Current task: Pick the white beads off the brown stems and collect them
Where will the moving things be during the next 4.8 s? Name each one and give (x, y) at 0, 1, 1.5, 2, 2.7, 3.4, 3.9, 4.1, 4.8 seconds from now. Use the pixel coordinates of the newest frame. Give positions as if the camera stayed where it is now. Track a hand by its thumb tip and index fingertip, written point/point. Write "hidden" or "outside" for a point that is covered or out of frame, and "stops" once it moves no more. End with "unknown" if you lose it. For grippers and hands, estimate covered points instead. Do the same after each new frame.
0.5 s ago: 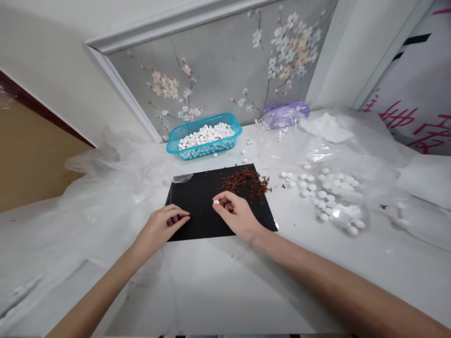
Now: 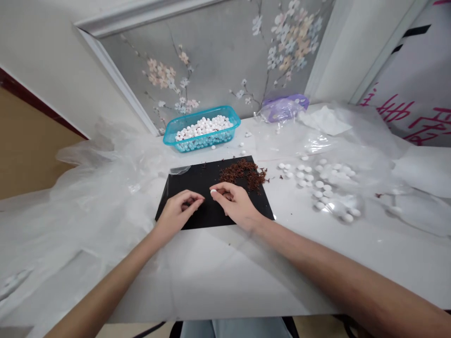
white bead: (213, 192) (211, 189) (209, 190) (209, 191) hidden hidden hidden hidden (215, 204)
left hand: (202, 201)/(203, 203) (206, 193)/(207, 196) (205, 193)/(206, 196) (205, 194)/(204, 197) (192, 216)/(181, 222) (204, 219)/(208, 219) (209, 216)/(210, 217) (214, 206)/(220, 207) (197, 206)/(200, 208)

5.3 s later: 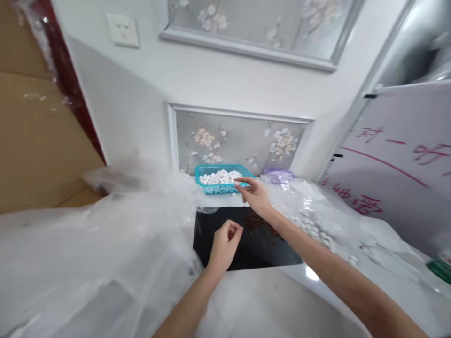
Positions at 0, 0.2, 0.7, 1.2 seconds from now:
white bead: (239, 194) (239, 194) (238, 193) (229, 203)
left hand: (241, 228)/(240, 233) (237, 222)/(234, 226) (234, 224)/(233, 228) (226, 210)/(225, 210)
right hand: (236, 184)/(235, 182) (230, 163)/(227, 158) (238, 194)/(238, 196) (230, 205)/(229, 203)

